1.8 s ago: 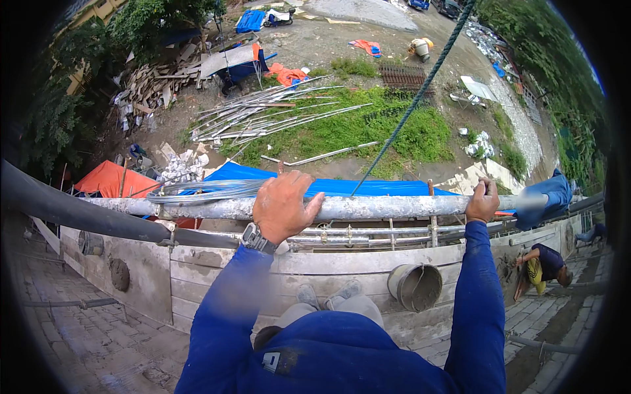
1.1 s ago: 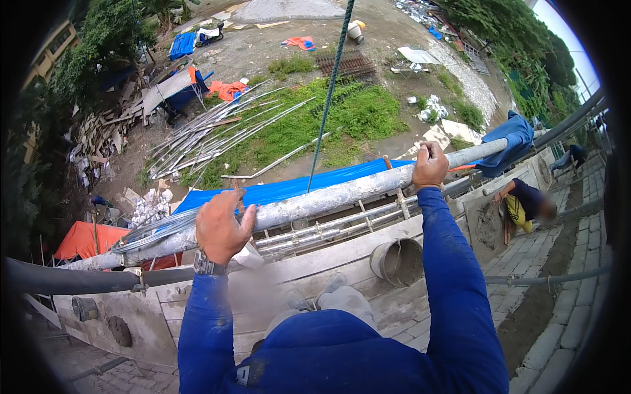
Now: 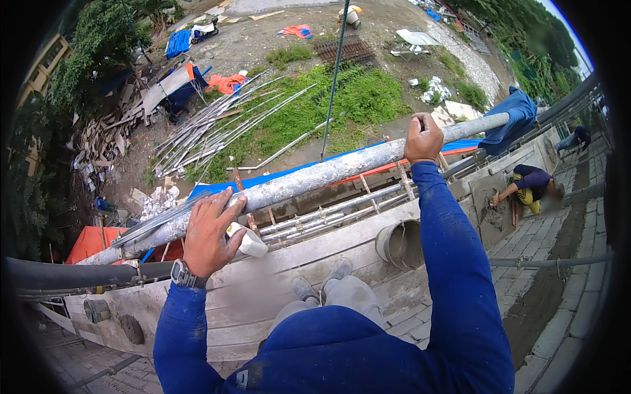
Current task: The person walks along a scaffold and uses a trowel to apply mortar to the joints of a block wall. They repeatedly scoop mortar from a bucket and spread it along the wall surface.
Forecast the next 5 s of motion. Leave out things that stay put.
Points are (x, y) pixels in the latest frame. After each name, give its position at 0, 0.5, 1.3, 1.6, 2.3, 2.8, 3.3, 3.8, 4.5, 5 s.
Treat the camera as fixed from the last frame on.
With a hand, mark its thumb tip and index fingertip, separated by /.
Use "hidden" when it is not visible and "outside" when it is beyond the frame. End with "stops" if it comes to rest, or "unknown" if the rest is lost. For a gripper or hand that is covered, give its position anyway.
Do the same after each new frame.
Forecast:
grey mortar bucket with wire handle: hidden (333, 168) (333, 168) (333, 168) (333, 168) (320, 179) (302, 171) (339, 221) (370, 264) (372, 264)
metal hoist hook on a rope: hidden hidden (408, 158) (408, 158) (408, 158) (408, 158) (408, 158) (408, 158) (408, 158) (384, 235)
left hand: (241, 232)/(242, 199) (310, 189)/(315, 153) (345, 171)/(343, 141) (356, 172)/(325, 140) (325, 175)/(313, 139) (345, 180)/(321, 148) (342, 176)/(319, 141) (353, 170)/(331, 129) (351, 253)/(352, 221) (383, 236)/(378, 235)
right hand: (416, 119)/(415, 117) (413, 118)/(413, 118) (380, 288)/(379, 289) (360, 232)/(359, 232) (335, 211)/(334, 212) (330, 182)/(334, 171) (296, 174)/(295, 178) (325, 215)/(321, 223) (364, 274)/(360, 277) (366, 277)/(365, 284)

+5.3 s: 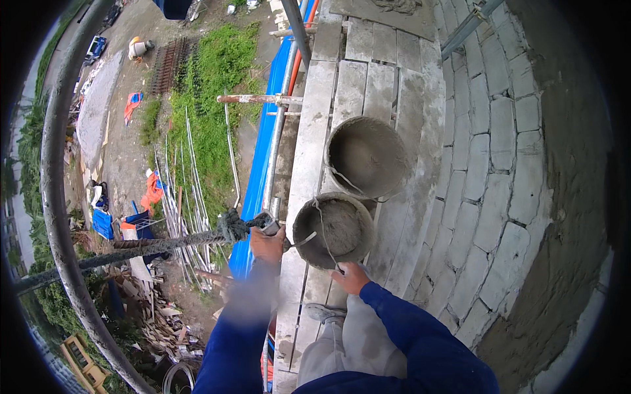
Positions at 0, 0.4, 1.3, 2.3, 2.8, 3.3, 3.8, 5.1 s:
grey mortar bucket with wire handle: (368, 158) (368, 158) (368, 158) (324, 149) (199, 181) (166, 225) (166, 225) hidden
grey mortar bucket with wire handle: (333, 230) (337, 230) (336, 232) (336, 232) (337, 229) (342, 222) (312, 240) outside
metal hoist hook on a rope: (268, 229) (283, 195) (297, 170) (246, 158) (146, 209) (147, 200) (147, 200) hidden
left hand: (283, 228)/(267, 227) (298, 202)/(268, 185) (314, 178)/(290, 166) (241, 146)/(222, 151) (138, 213)/(129, 226) (303, 365)/(297, 360) (380, 386)/(380, 384) (370, 393)/(374, 390)
right hand: (333, 270)/(344, 272) (356, 254)/(358, 264) (383, 214)/(387, 194) (342, 186)/(341, 169) (312, 284)/(318, 271) (346, 234)/(351, 241) (297, 258)/(305, 265) outside

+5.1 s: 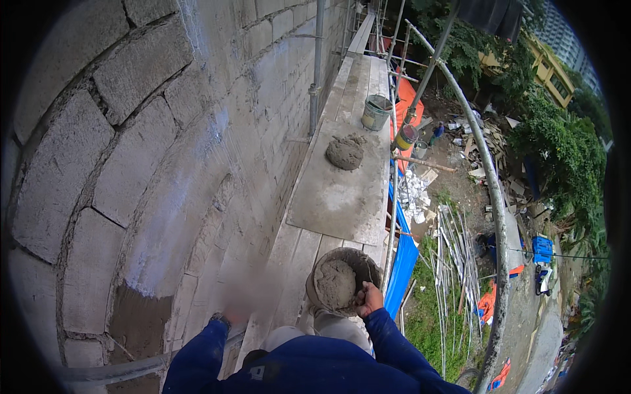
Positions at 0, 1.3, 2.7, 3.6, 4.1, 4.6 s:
grey mortar bucket with wire handle: (344, 282) (373, 189) (322, 201) (328, 186) stops
left hand: (250, 313)/(247, 306) (339, 176)/(337, 186) (310, 202)/(312, 205) (316, 168)/(304, 175) (321, 164)/(307, 174) (311, 180)/(299, 185)
right hand: (364, 282)/(367, 289) (406, 135)/(409, 142) (336, 167)/(339, 165) (347, 158)/(350, 160) stops

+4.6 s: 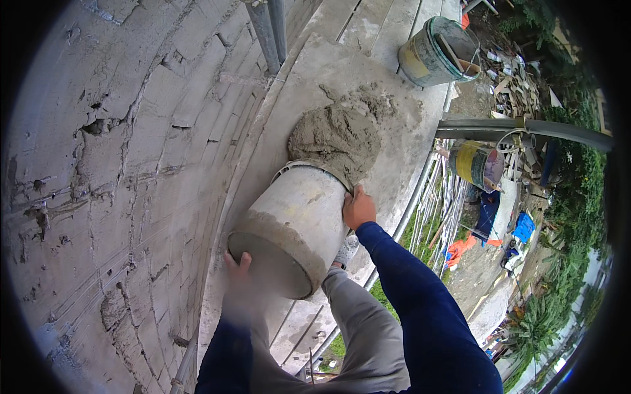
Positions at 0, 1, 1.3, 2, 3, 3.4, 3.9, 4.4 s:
grey mortar bucket with wire handle: (291, 229) (242, 283) (245, 283) outside outside outside outside outside
left hand: (247, 255)/(227, 248) (201, 317)/(200, 306) (200, 303)/(205, 295) (160, 344)/(166, 338) outside outside outside outside
right hand: (346, 196)/(355, 195) (286, 256)/(296, 247) (287, 254)/(300, 246) outside outside outside outside outside

